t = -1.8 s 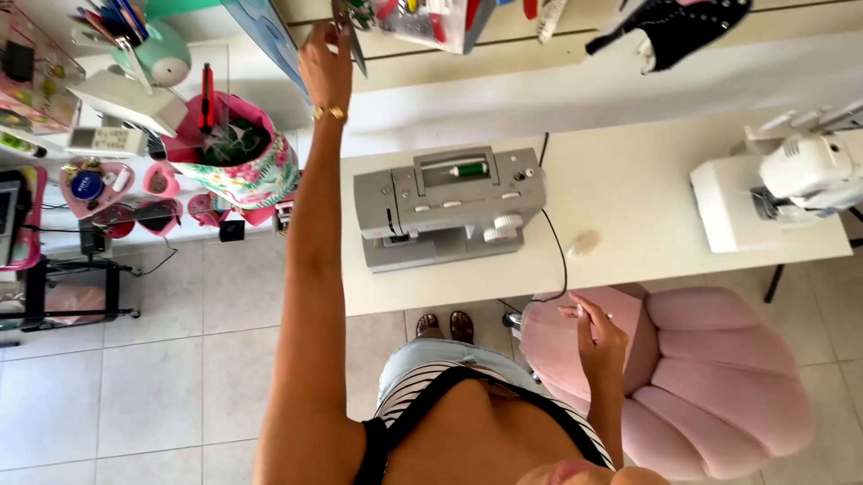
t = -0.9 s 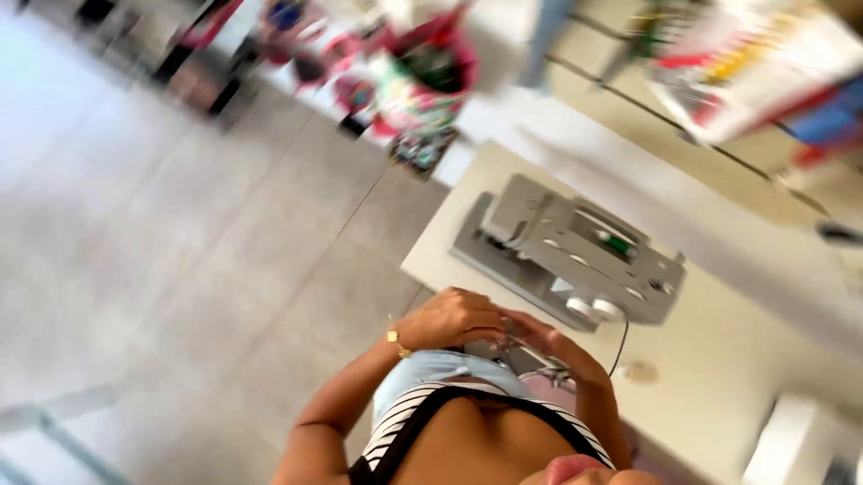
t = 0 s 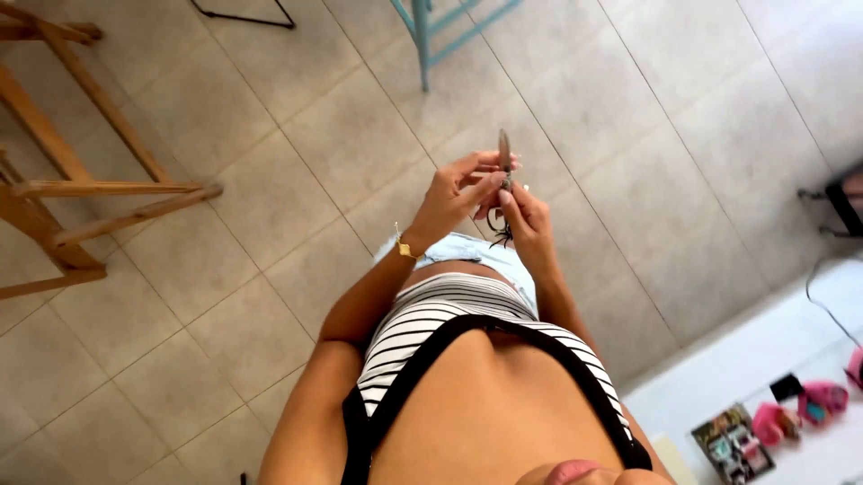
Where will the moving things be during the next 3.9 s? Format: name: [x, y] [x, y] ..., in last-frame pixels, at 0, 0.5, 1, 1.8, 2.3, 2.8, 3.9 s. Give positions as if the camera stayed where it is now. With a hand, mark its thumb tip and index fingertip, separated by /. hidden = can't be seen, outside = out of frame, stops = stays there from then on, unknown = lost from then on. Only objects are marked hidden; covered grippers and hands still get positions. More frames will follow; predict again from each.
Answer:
metal scissors: [507, 186] [426, 60] outside outside outside outside outside
left hand: [506, 182]/[516, 159] [384, 31]/[386, 20] outside outside outside outside outside
right hand: [498, 191]/[484, 206] [449, 61]/[415, 62] outside outside outside outside outside

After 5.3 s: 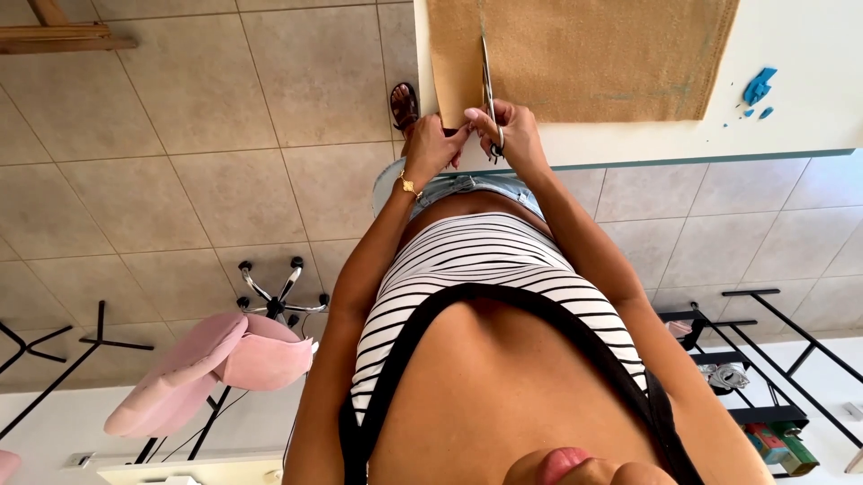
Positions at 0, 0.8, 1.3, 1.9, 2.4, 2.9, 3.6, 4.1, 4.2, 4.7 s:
metal scissors: [488, 94] [485, 83] [484, 66] [483, 51] [482, 38] [481, 21] [479, 1] outside outside outside
large tan fabric piece: [587, 59] [586, 45] [585, 45] [586, 37] [587, 28] [590, 18] [594, 10] stops
narrow tan fabric strip: [457, 65] [452, 48] [450, 49] [446, 37] [445, 26] [445, 18] [444, 5] [442, 8] [441, 5] [445, 12]
right hand: [467, 111]/[476, 129] [461, 100]/[470, 113] [457, 84]/[462, 97] [455, 71]/[461, 86] [455, 54]/[460, 76] [451, 38]/[458, 62] [450, 18]/[457, 47] [450, 5]/[458, 35] outside/[462, 33] outside/[464, 20]

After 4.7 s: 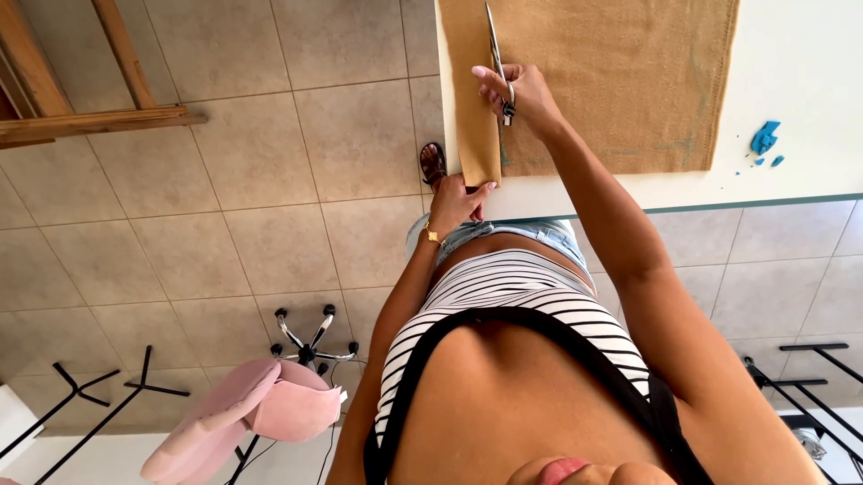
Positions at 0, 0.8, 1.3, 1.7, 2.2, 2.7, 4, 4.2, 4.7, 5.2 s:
metal scissors: [498, 61] [500, 55] [495, 39] [493, 25] [492, 17] [490, 9] [668, 107] [657, 128] [506, 108] [500, 88]
large tan fabric piece: [600, 84] [601, 79] [603, 67] [602, 63] [602, 59] [601, 61] [590, 93] [593, 107] [603, 94] [598, 84]
narrow tan fabric strip: [468, 92] [472, 93] [468, 82] [468, 79] [468, 77] [470, 78] [468, 105] [467, 128] stops
left hand: [496, 183]/[481, 217] [497, 184]/[481, 218] [496, 185]/[481, 216] [498, 187]/[480, 217] [497, 188]/[478, 218] [499, 189]/[481, 219] [502, 156]/[493, 118] [492, 128]/[488, 95] [483, 94]/[478, 87] [484, 105]/[487, 87]
right hand: [473, 72]/[484, 99] [475, 70]/[488, 90] [469, 51]/[484, 75] [469, 36]/[479, 66] [469, 29]/[481, 58] [466, 22]/[478, 50] [628, 134]/[674, 102] [625, 122]/[641, 109] [492, 125]/[505, 141] [484, 111]/[508, 123]

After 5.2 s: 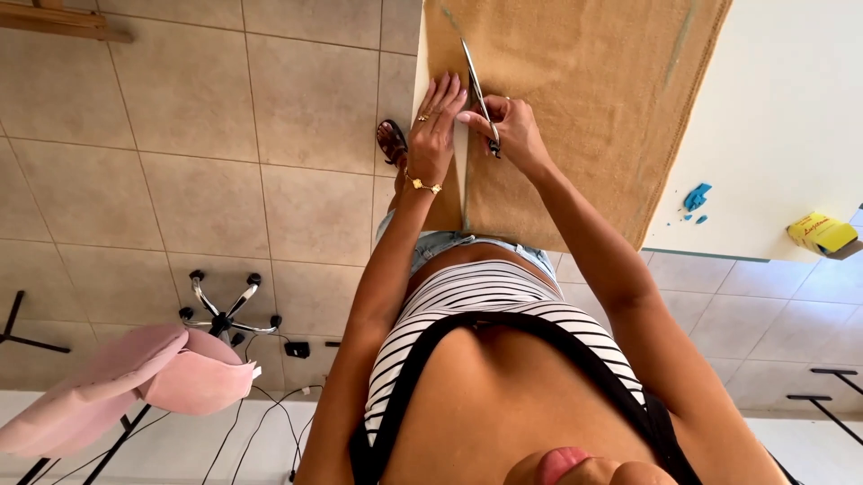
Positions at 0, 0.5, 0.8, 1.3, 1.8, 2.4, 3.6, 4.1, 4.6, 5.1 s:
metal scissors: [479, 94] [478, 80] [476, 78] [481, 65] [481, 52] [479, 41] [465, 26] [470, 19] [770, 155] [723, 198]
large tan fabric piece: [573, 115] [579, 102] [579, 96] [583, 86] [588, 74] [590, 70] [591, 77] [587, 90] [579, 121] [559, 90]
narrow tan fabric strip: [440, 135] [443, 127] [443, 120] [442, 118] [442, 108] [442, 110] [444, 102] [447, 104] [653, 108] hidden
left hand: [459, 108]/[465, 89] [455, 107]/[468, 97] [456, 107]/[466, 94] [453, 106]/[464, 95] [453, 102]/[467, 96] [455, 104]/[466, 97] [459, 104]/[466, 96] [452, 110]/[459, 101] [571, 180]/[582, 143] [553, 131]/[555, 89]
right hand: [458, 115]/[480, 132] [461, 102]/[472, 121] [462, 107]/[472, 115] [467, 95]/[482, 101] [471, 82]/[484, 86] [475, 78]/[487, 77] [456, 62]/[488, 56] [458, 58]/[480, 57] [732, 121]/[748, 126] unknown

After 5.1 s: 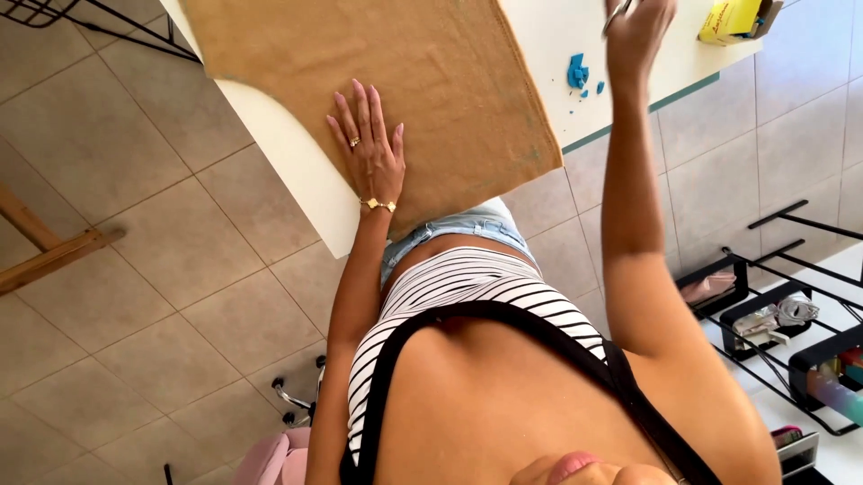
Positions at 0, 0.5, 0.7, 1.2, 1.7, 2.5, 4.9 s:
metal scissors: [583, 78] [580, 140] [546, 186] [500, 272] [537, 242] [546, 221] [354, 26]
large tan fabric piece: [384, 81] [351, 44] outside [364, 126] [404, 194] [423, 199] outside
left hand: [400, 118]/[370, 86] [360, 117]/[340, 78] [359, 121]/[341, 82] [368, 158]/[345, 126] [308, 227]/[298, 214] [359, 264]/[343, 258] unknown

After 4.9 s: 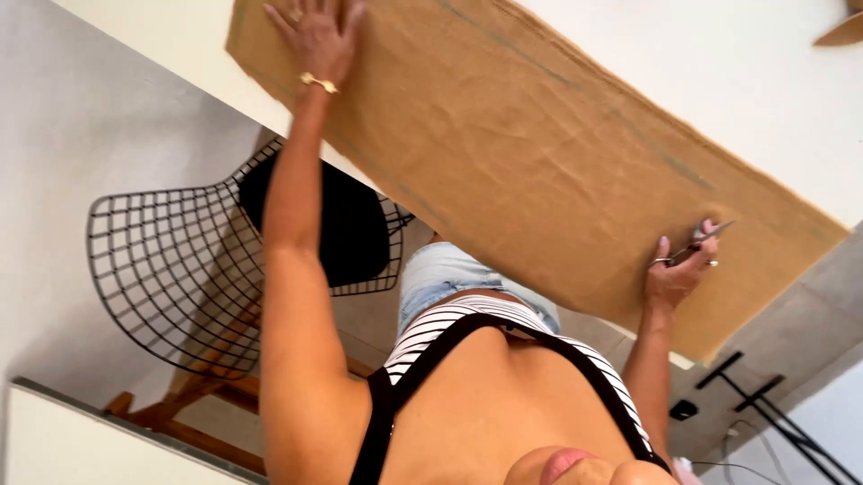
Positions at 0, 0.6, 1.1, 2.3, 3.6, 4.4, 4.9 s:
metal scissors: [699, 240] [662, 179] [831, 397] [660, 234] [687, 262] stops
large tan fabric piece: [533, 162] [494, 110] [478, 85] stops
right hand: [665, 239]/[705, 227] [636, 175]/[673, 162] [783, 457]/[768, 348] [640, 238]/[651, 218] [733, 453]/[746, 447] [576, 339]/[579, 327] [523, 223]/[540, 198]

